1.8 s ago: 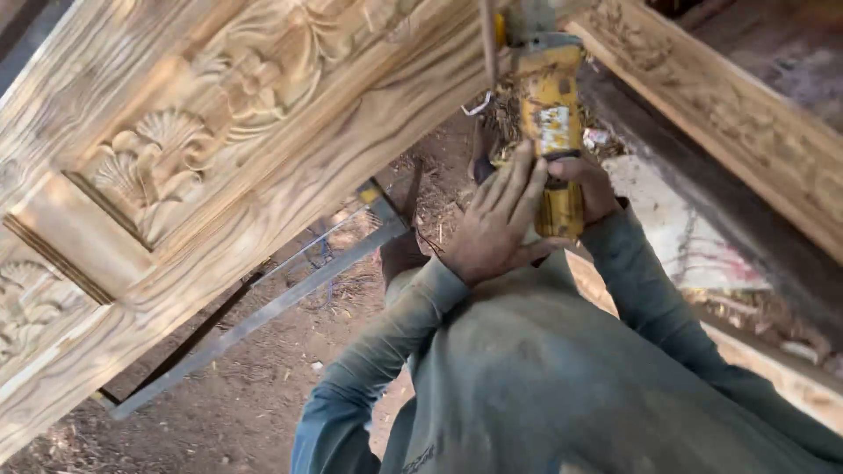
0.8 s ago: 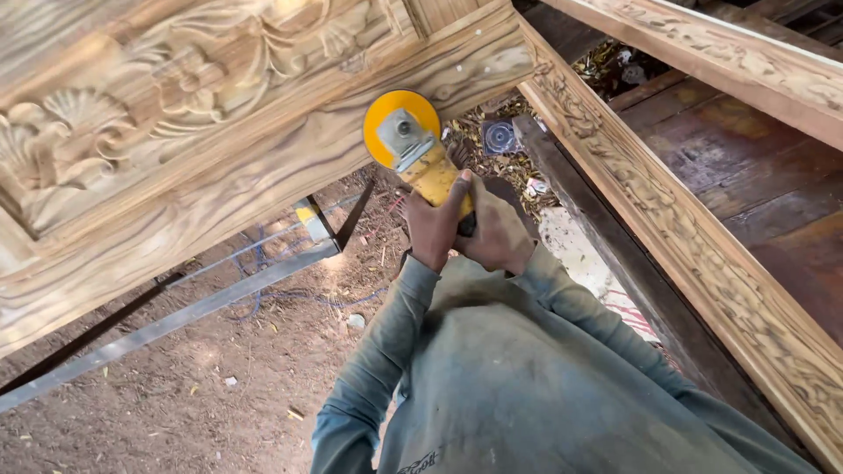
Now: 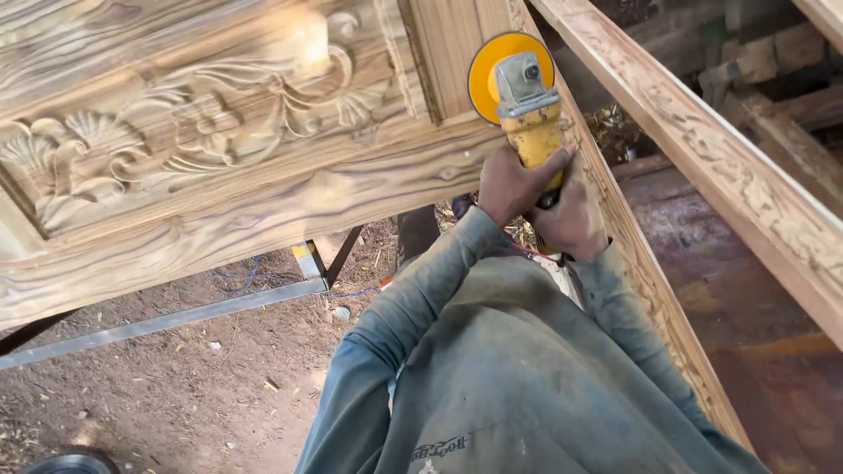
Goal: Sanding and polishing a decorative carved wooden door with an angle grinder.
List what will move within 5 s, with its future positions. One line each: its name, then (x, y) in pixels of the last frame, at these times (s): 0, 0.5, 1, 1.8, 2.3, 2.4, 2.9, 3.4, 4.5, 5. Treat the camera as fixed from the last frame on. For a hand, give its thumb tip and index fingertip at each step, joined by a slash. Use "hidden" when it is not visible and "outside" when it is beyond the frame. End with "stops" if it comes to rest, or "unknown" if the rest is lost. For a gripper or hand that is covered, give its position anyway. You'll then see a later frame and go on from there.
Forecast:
yellow angle grinder with sanding disc: (533, 132) outside (496, 105) (521, 57) outside outside outside (467, 2) (411, 230) (330, 248)
left hand: (568, 154)/(549, 157) (536, 2)/(509, 24) (534, 118)/(517, 115) (557, 71)/(537, 83) outside outside outside (502, 5)/(476, 44) (445, 243)/(437, 241) (362, 256)/(359, 251)
right hand: (521, 203)/(562, 153) (478, 74)/(521, 1) (499, 179)/(519, 127) (505, 134)/(551, 74) (417, 3)/outside outside outside (464, 91)/outside (426, 289)/(450, 234) (359, 306)/(374, 245)

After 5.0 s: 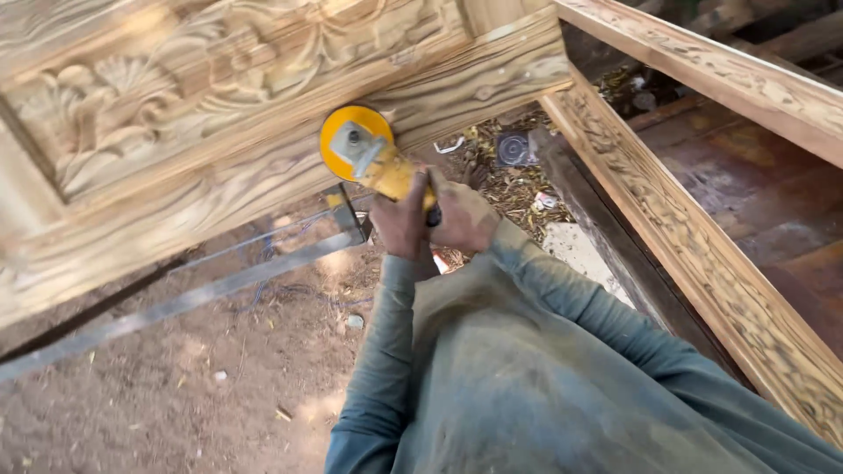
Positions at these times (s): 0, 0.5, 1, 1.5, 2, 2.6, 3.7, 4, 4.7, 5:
yellow angle grinder with sanding disc: (385, 170) (573, 129) (328, 264) (310, 206) (240, 240) (148, 327) (46, 317) (36, 299) (34, 286) outside
left hand: (421, 171)/(412, 175) (600, 154)/(560, 157) (366, 254)/(355, 254) (404, 277)/(326, 263) (337, 355)/(250, 301) (233, 371)/(183, 344) (48, 336)/(73, 327) (32, 321)/(63, 314) (33, 311)/(55, 312) outside/(25, 257)
right hand: (419, 231)/(430, 163) (547, 195)/(573, 162) (380, 296)/(361, 245) (363, 248)/(339, 219) (305, 249)/(287, 237) (210, 352)/(179, 315) (79, 366)/(81, 322) (80, 347)/(75, 307) (68, 334)/(69, 291) (19, 286)/(42, 234)

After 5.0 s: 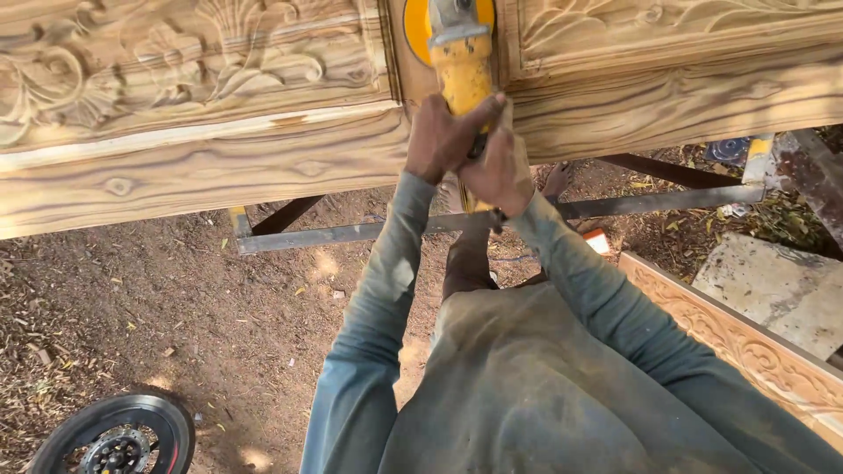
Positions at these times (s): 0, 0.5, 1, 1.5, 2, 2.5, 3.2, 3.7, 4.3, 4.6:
yellow angle grinder with sanding disc: (462, 66) outside (455, 57) outside (452, 23) (470, 153) (457, 27) outside (473, 167) (468, 96)
left hand: (497, 98)/(482, 114) (486, 0)/(472, 21) (492, 94)/(478, 108) outside/(473, 2) (495, 44)/(484, 66) (514, 174)/(496, 177) (497, 46)/(484, 67) (487, 6)/(476, 39) (506, 179)/(489, 181) (501, 114)/(487, 127)
right hand: (443, 147)/(490, 94) (422, 50)/outside (434, 51)/(478, 0) (425, 55)/outside (457, 105)/(473, 52) (486, 222)/(502, 177) (467, 111)/(485, 55) (447, 81)/(458, 24) (485, 230)/(494, 188) (476, 169)/(496, 120)

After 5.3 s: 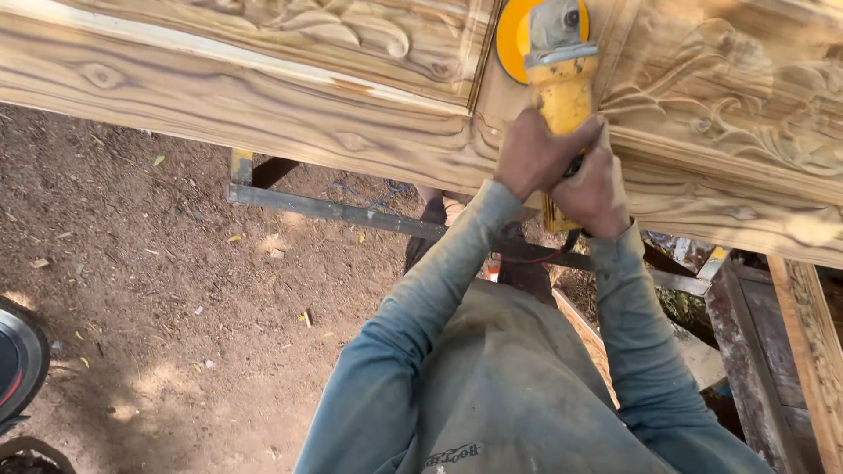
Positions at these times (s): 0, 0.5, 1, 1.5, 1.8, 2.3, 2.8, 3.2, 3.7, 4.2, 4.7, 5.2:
yellow angle grinder with sanding disc: (564, 91) (521, 205) (568, 98) (573, 33) outside (523, 192) (663, 293) (782, 270) (763, 142) (723, 81) (712, 84) (714, 86)
left hand: (599, 125)/(558, 140) (562, 231)/(533, 217) (609, 132)/(580, 134) (610, 76)/(582, 83) (633, 36)/(597, 48) (566, 228)/(545, 229) (695, 415)/(645, 325) (728, 382)/(753, 322) (729, 284)/(756, 216) (700, 234)/(712, 160) (696, 232)/(704, 157) (693, 237)/(703, 159)
right hand: (535, 162)/(573, 117) (512, 268)/(540, 229) (536, 171)/(569, 132) (535, 90)/(570, 62) (537, 82)/(573, 61) (502, 263)/(544, 219) (645, 354)/(660, 296) (754, 322)/(735, 279) (767, 198)/(694, 173) (735, 143)/(666, 124) (729, 144)/(660, 128) (727, 147)/(658, 127)

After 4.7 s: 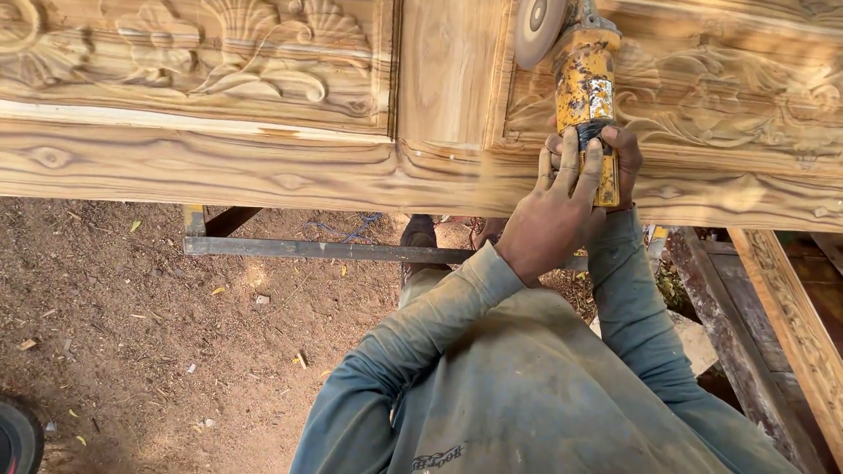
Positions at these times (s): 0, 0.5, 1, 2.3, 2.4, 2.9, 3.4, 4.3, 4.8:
yellow angle grinder with sanding disc: (585, 79) (587, 81) (581, 100) (568, 155) (566, 161) (564, 185) (718, 252) (748, 223) (805, 220)
left hand: (603, 211)/(590, 143) (603, 215)/(591, 145) (598, 232)/(590, 166) (589, 282)/(580, 216) (585, 285)/(577, 224) (582, 312)/(576, 251) (641, 375)/(685, 341) (722, 342)/(756, 299) (734, 338)/(743, 279)
right hand: (613, 128)/(558, 124) (613, 131)/(557, 123) (606, 146)/(554, 141) (595, 202)/(544, 189) (592, 209)/(540, 190) (591, 233)/(540, 212) (705, 317)/(669, 248) (740, 277)/(690, 246) (809, 288)/(753, 248)

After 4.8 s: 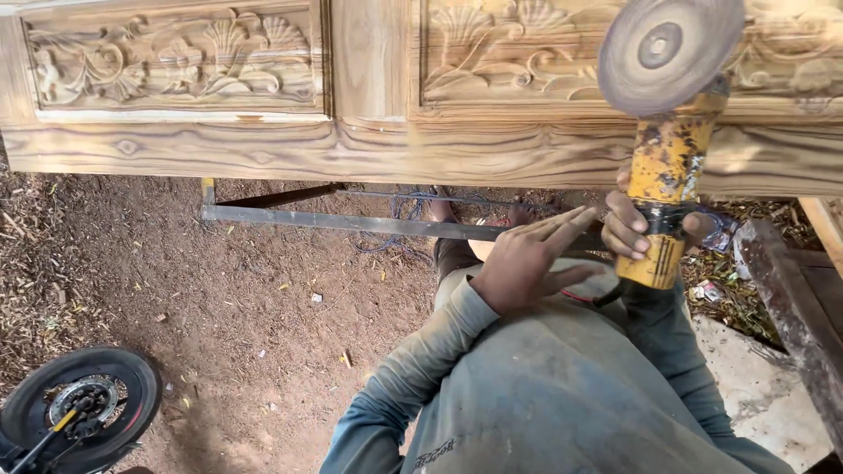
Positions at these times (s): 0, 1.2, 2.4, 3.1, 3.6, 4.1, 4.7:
yellow angle grinder with sanding disc: (672, 142) (517, 124) (497, 130) (511, 171) (570, 261) (618, 309) (511, 260)
left hand: (594, 276)/(592, 208) (488, 257)/(508, 211) (398, 230)/(427, 186) (428, 207)/(463, 188) (545, 298)/(569, 276) (596, 335)/(604, 316) (507, 280)/(503, 261)
right hand: (696, 223)/(624, 181) (436, 119)/(413, 100) (494, 198)/(490, 177) (460, 229)/(467, 191) (522, 315)/(525, 267) (571, 361)/(565, 351) unknown

